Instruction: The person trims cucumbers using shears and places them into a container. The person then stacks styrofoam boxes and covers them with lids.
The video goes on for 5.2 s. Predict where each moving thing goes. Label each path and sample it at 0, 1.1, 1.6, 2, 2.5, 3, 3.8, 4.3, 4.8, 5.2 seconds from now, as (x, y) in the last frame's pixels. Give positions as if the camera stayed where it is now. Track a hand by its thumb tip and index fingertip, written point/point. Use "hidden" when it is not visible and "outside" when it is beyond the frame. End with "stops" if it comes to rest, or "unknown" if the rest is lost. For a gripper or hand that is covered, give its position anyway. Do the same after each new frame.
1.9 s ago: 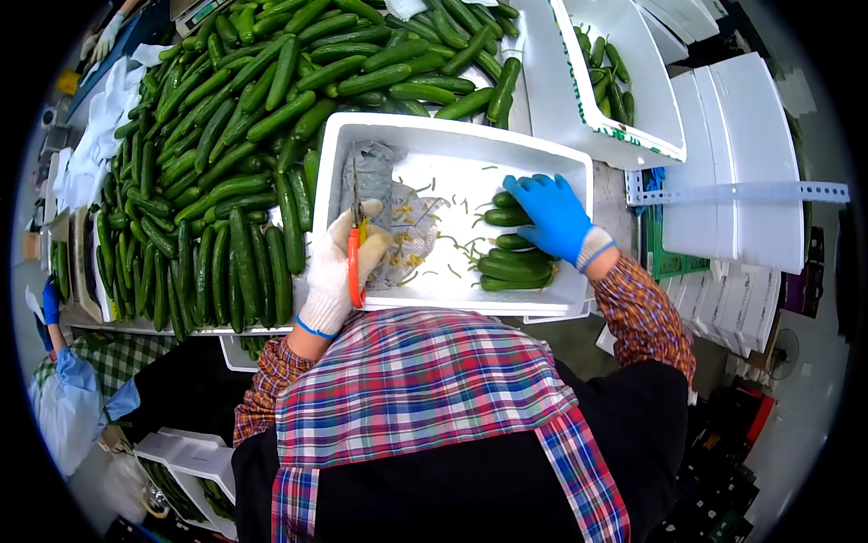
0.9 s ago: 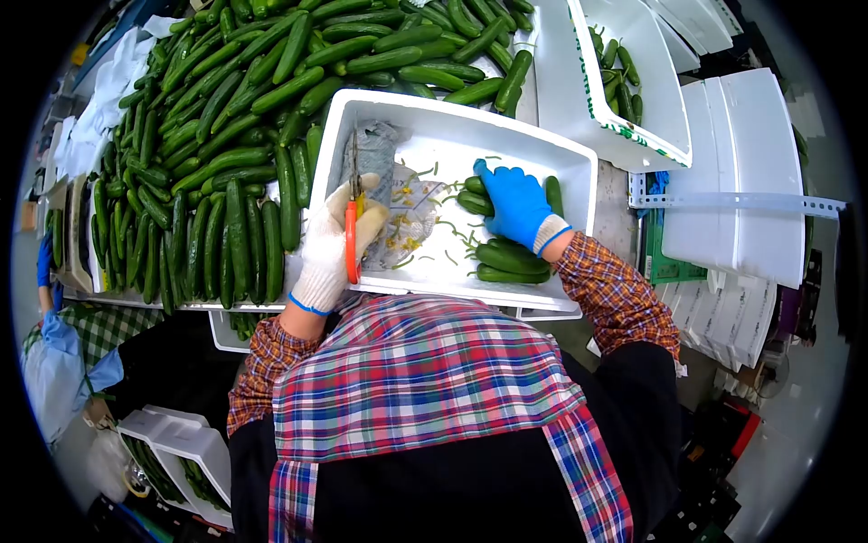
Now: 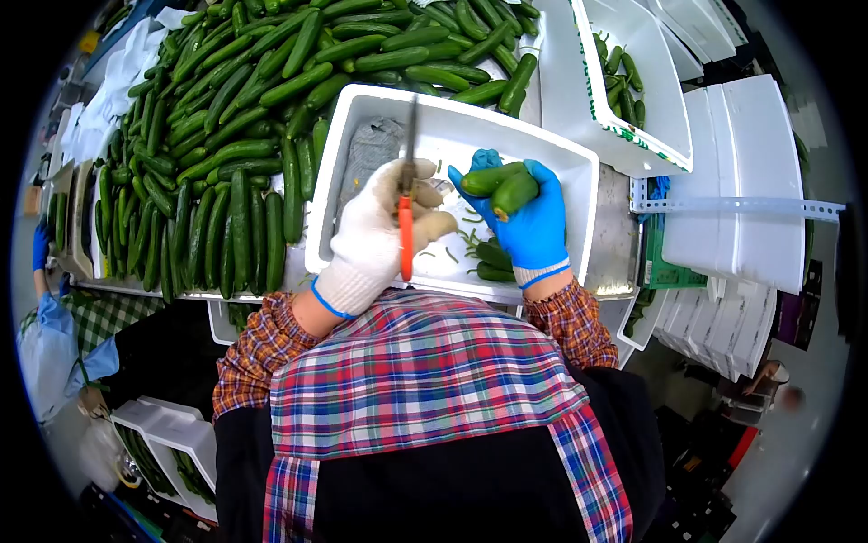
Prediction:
orange and yellow shears: (407, 193) (441, 195) (398, 185) (397, 218) (403, 232) (392, 225) (423, 220) (407, 193) (372, 190) (369, 190)
pair of green cucumbers: (503, 186) (482, 187) (493, 192) (486, 210) (480, 216) (482, 229) (499, 211) (477, 217) (449, 61) hidden
left hand: (447, 223)/(430, 175) (450, 207)/(445, 169) (417, 207)/(415, 174) (382, 230)/(399, 189) (387, 244)/(408, 201) (391, 236)/(394, 190) (430, 227)/(434, 196) (433, 217)/(425, 173) (401, 204)/(392, 170) (397, 203)/(391, 174)
right hand: (531, 165)/(495, 152) (503, 159)/(467, 153) (500, 178)/(473, 149) (467, 239)/(459, 178) (463, 240)/(454, 179) (470, 248)/(446, 201) (499, 246)/(474, 188) (486, 238)/(475, 193) (460, 18)/(441, 29) (459, 85)/(437, 67)

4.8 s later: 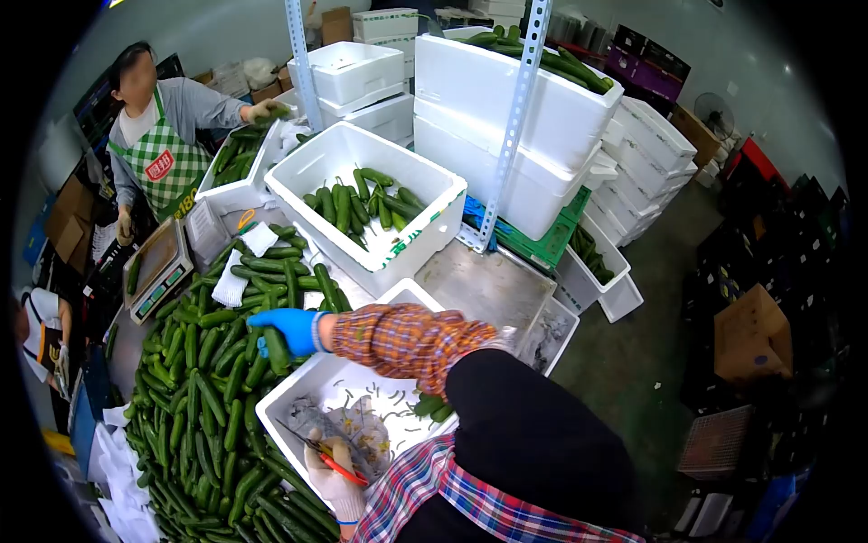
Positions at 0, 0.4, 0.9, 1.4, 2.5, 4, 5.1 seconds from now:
orange and yellow shears: (319, 452) (320, 452) (320, 448) (320, 450) (315, 433) outside outside
green cucumber: hidden hidden (429, 402) (428, 396) (349, 387) (330, 542) hidden
green cucumber: hidden (437, 393) hidden hidden (368, 386) (355, 426) (351, 453)
left hand: (339, 445)/(317, 432) (339, 444)/(321, 432) (339, 443)/(324, 431) (337, 442)/(322, 431) (342, 433)/(319, 413) outside (369, 534)/(336, 533)
right hand: (250, 320)/(252, 335) (284, 369)/(271, 362) (450, 403)/(422, 383) (454, 395)/(421, 384) (360, 359)/(328, 365) (356, 417)/(327, 404) (333, 428)/(319, 432)

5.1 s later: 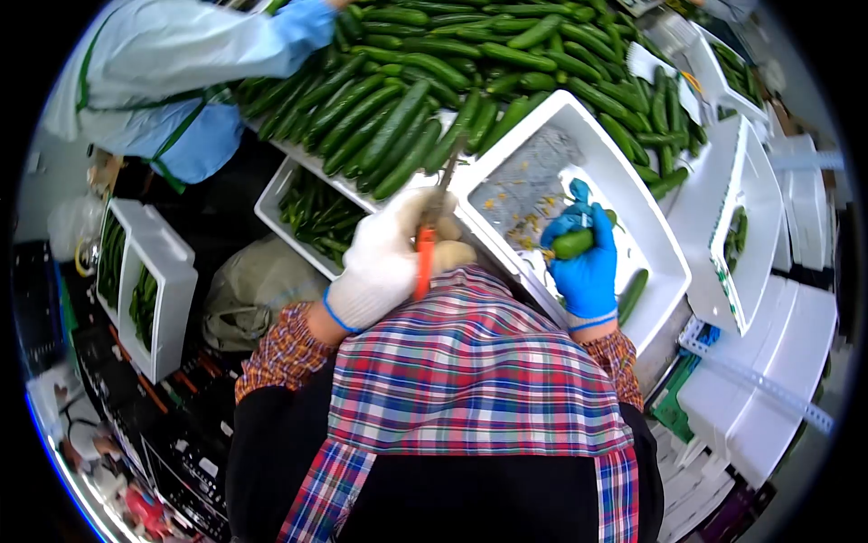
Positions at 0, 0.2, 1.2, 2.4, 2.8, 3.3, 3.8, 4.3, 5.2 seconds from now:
orange and yellow shears: (429, 228) (532, 238) (563, 210) (552, 221) (549, 224) (528, 176) stops
green cucumber: (580, 238) (584, 245) (621, 259) (608, 263) (603, 263) (628, 149) hidden hidden hidden
dark green cucumber: (631, 297) (631, 297) (631, 297) (631, 297) (631, 297) (631, 297) (631, 297) (621, 306) (634, 270)
left hand: (457, 257)/(443, 205) (548, 275)/(545, 212) (573, 240)/(580, 195) (548, 237)/(576, 203) (539, 228)/(559, 209) (547, 197)/(549, 174) stops
right hand: (595, 210)/(578, 185) (602, 218)/(587, 196) (614, 251)/(598, 209) (589, 278)/(601, 232) (588, 285)/(599, 239) (635, 142)/(606, 124) (655, 256)/(658, 250) (625, 269)/(636, 260) (635, 261)/(642, 257)

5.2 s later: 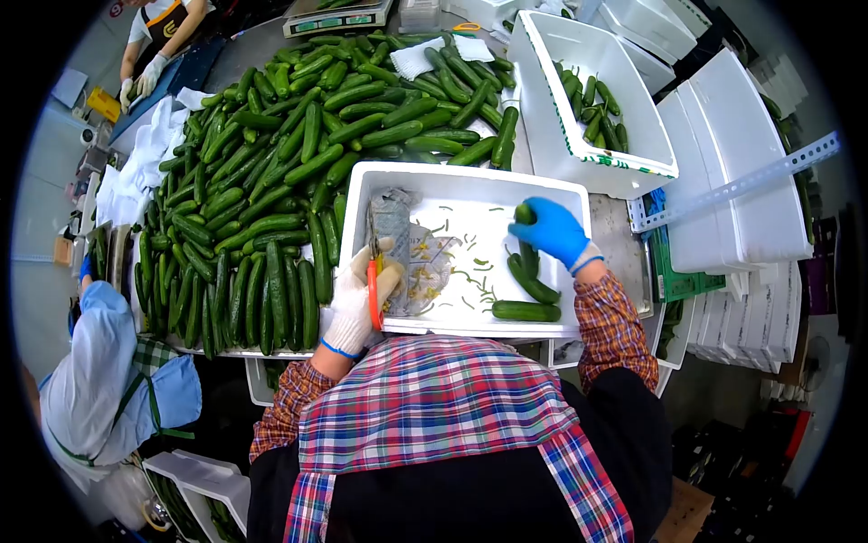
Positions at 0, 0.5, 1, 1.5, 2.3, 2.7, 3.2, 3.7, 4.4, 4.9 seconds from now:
orange and yellow shears: (373, 259) (405, 258) (395, 253) (449, 250) (373, 256) (370, 259) (368, 257) (422, 275) (429, 293) (430, 255)
dark green cucumber: (526, 233) (498, 207) (503, 235) (466, 276) hidden hidden hidden hidden hidden hidden
pair of green cucumbers: (529, 296) (529, 296) (529, 296) (529, 296) (528, 298) (516, 306) (518, 299) (506, 265) (494, 256) (514, 253)
left hand: (396, 268)/(388, 245) (420, 271)/(402, 231) (414, 267)/(403, 237) (464, 268)/(449, 233) (396, 265)/(382, 242) (393, 265)/(380, 243) (395, 267)/(382, 242) (413, 290)/(420, 252) (425, 309)/(426, 274) (460, 281)/(449, 247)
right hand: (518, 227)/(524, 216) (537, 218)/(516, 203) (514, 242)/(521, 209) (452, 292)/(458, 265) (507, 268)/(510, 242) (521, 315)/(510, 295) (526, 311)/(516, 299) (504, 282)/(480, 259) (492, 272)/(485, 235) (525, 232)/(493, 218)

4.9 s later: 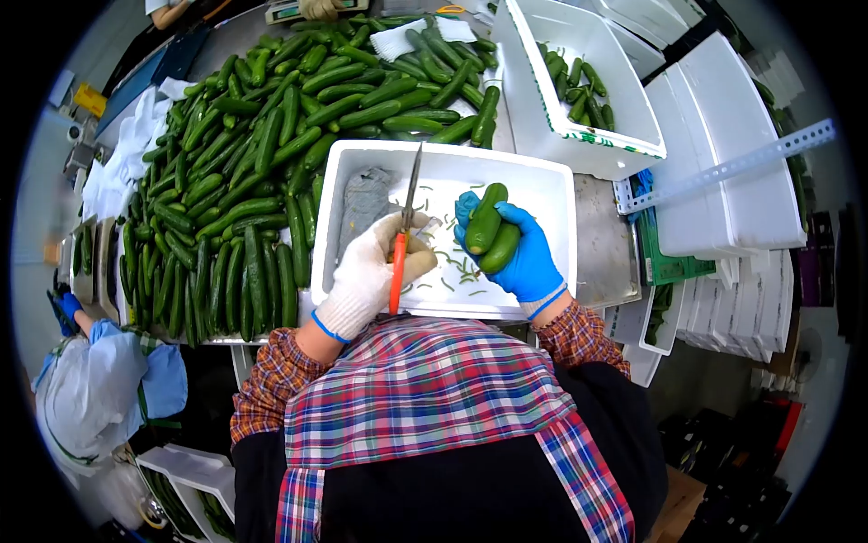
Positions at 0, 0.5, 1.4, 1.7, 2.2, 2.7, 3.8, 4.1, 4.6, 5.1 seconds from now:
orange and yellow shears: (403, 232) (437, 215) (376, 208) (363, 234) (290, 268) (296, 336) (333, 284) (311, 296) stops
shallow white styrofoam box: (445, 233) (445, 233) (445, 233) (445, 233) (445, 233) (445, 233) (475, 223) (458, 220) (477, 214) (465, 243)
pair of green cucumbers: (492, 231) (498, 211) (494, 185) (512, 188) (374, 121) hidden (322, 207) stops
left hand: (433, 259)/(423, 225) (469, 240)/(464, 205) (408, 228)/(405, 209) (385, 240)/(374, 194) (308, 263)/(297, 235) (304, 337)/(296, 326) (334, 310)/(322, 290) (282, 367)/(276, 359) (285, 361)/(275, 346) (291, 353)/(280, 353)
right hand: (503, 209)/(471, 195) (521, 201)/(502, 180) (497, 196)/(496, 173) (537, 169)/(508, 145) (352, 80)/(325, 96) (251, 144)/(244, 156) (507, 304)/(504, 282) (491, 302)/(472, 263) (491, 287)/(532, 255) (464, 295)/(515, 267)

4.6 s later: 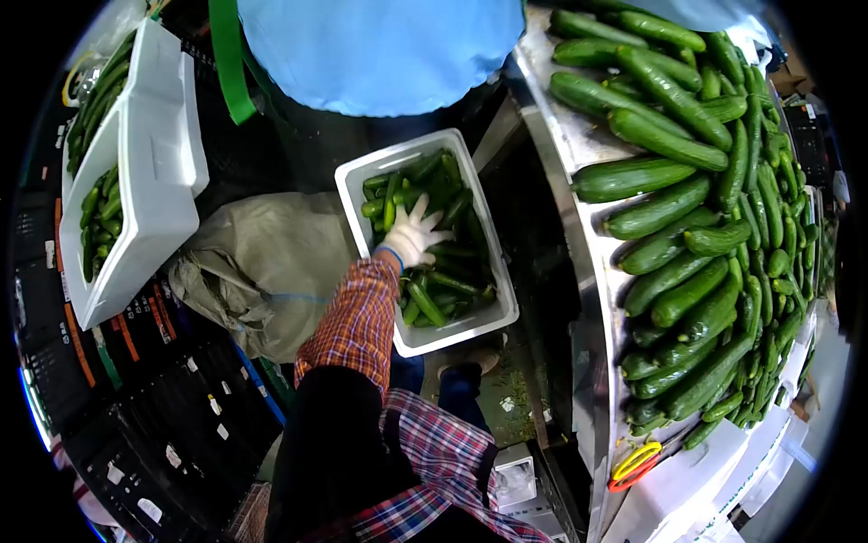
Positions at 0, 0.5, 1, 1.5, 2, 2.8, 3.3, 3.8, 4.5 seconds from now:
shallow white styrofoam box: (667, 500) (654, 510) (658, 505) (665, 505) (670, 498) (685, 486) (670, 484) outside outside
crumpled gray plastic sheet: (673, 446) (673, 446) (673, 446) (673, 446) (673, 446) (673, 446) (673, 446) (673, 446) (478, 520)
left hand: (431, 261)/(449, 234) (444, 264)/(434, 239) (421, 322)/(436, 290) (458, 318)/(478, 299) (443, 289)/(456, 259) (452, 295)/(464, 273) (609, 506)/(644, 493) outside outside
right hand: (625, 540)/outside (629, 539)/outside (626, 541)/(649, 542) (625, 541)/(646, 540) (625, 542)/(647, 540) (630, 536)/(653, 526) (631, 525)/(647, 510) outside outside

